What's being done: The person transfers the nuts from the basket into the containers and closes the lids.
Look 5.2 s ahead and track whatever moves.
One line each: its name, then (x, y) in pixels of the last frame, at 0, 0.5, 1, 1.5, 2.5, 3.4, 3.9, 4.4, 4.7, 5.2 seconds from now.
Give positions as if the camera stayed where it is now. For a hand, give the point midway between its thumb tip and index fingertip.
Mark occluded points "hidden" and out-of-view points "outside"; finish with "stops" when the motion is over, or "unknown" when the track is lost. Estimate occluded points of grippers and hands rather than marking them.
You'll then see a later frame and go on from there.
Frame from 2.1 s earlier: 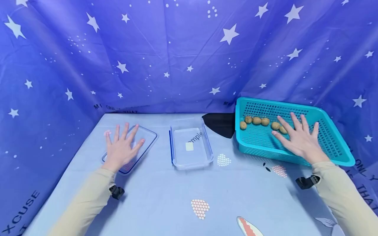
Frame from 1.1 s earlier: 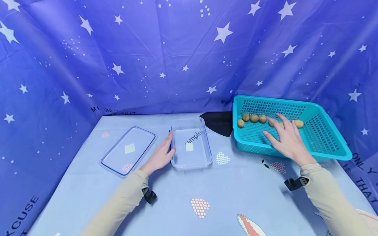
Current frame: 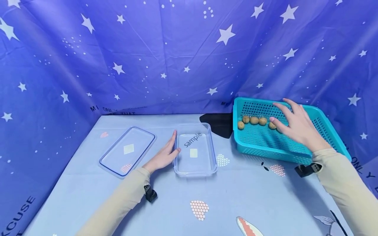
small round tan nut: (281, 129) (281, 129) (281, 129) (281, 129) (280, 129) (274, 126) (267, 120) (257, 119) (247, 119) (229, 119)
right hand: (277, 111) (282, 104) (287, 104) (290, 113) (284, 129) (277, 126) (271, 119) (261, 117) (249, 118) (232, 119)

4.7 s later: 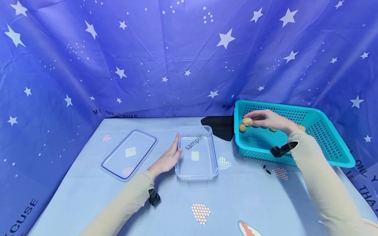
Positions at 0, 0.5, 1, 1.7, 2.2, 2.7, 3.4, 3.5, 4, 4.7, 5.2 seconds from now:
small round tan nut: (247, 121) (230, 122) (211, 126) (193, 128) (189, 129) (187, 135) (186, 142) stops
right hand: (251, 120) (233, 121) (214, 125) (195, 128) (191, 128) (192, 131) (193, 131) (193, 130) (197, 128) (210, 127) (228, 121)

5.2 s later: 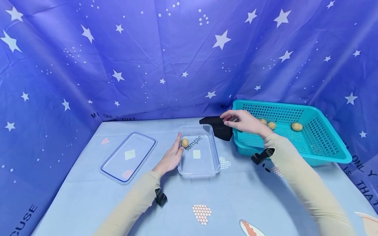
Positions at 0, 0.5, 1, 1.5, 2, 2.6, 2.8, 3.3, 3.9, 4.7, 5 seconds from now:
small round tan nut: (240, 127) (240, 127) (240, 127) (240, 127) (240, 127) (240, 128) (241, 125) (241, 121) (243, 119) (233, 119) (225, 122)
right hand: (226, 121) (239, 117) (248, 114) (244, 114) (245, 123) (244, 126) (244, 124) (244, 121) (245, 118) (236, 118) (228, 121)

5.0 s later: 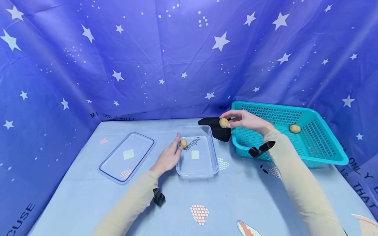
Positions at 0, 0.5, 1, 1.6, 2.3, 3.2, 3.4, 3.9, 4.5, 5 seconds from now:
small round tan nut: (223, 123) (212, 127) (202, 130) (191, 136) (193, 138) stops
right hand: (226, 122) (214, 127) (204, 130) (193, 135) (194, 135) (202, 138) (206, 137) (219, 132) (234, 126) (246, 122)

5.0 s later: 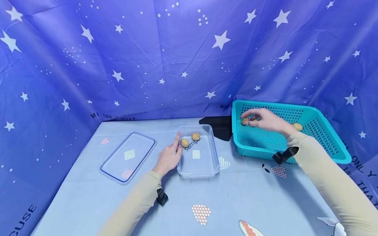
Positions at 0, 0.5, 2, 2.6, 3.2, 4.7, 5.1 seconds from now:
small round tan nut: (271, 126) (271, 126) (270, 126) (273, 126) (268, 125) (254, 114) (243, 119)
right hand: (247, 121) (258, 113) (273, 120) (275, 125) (272, 124) (258, 112) (247, 116)

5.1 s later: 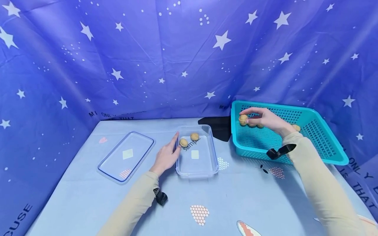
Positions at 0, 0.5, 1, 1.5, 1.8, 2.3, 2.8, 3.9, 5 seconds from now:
small round tan nut: (243, 119) (233, 127) (221, 133) (209, 140) (200, 147) (185, 162) stops
right hand: (246, 117) (235, 126) (223, 132) (210, 140) (200, 146) (198, 147) (215, 147) (247, 137) (272, 121)

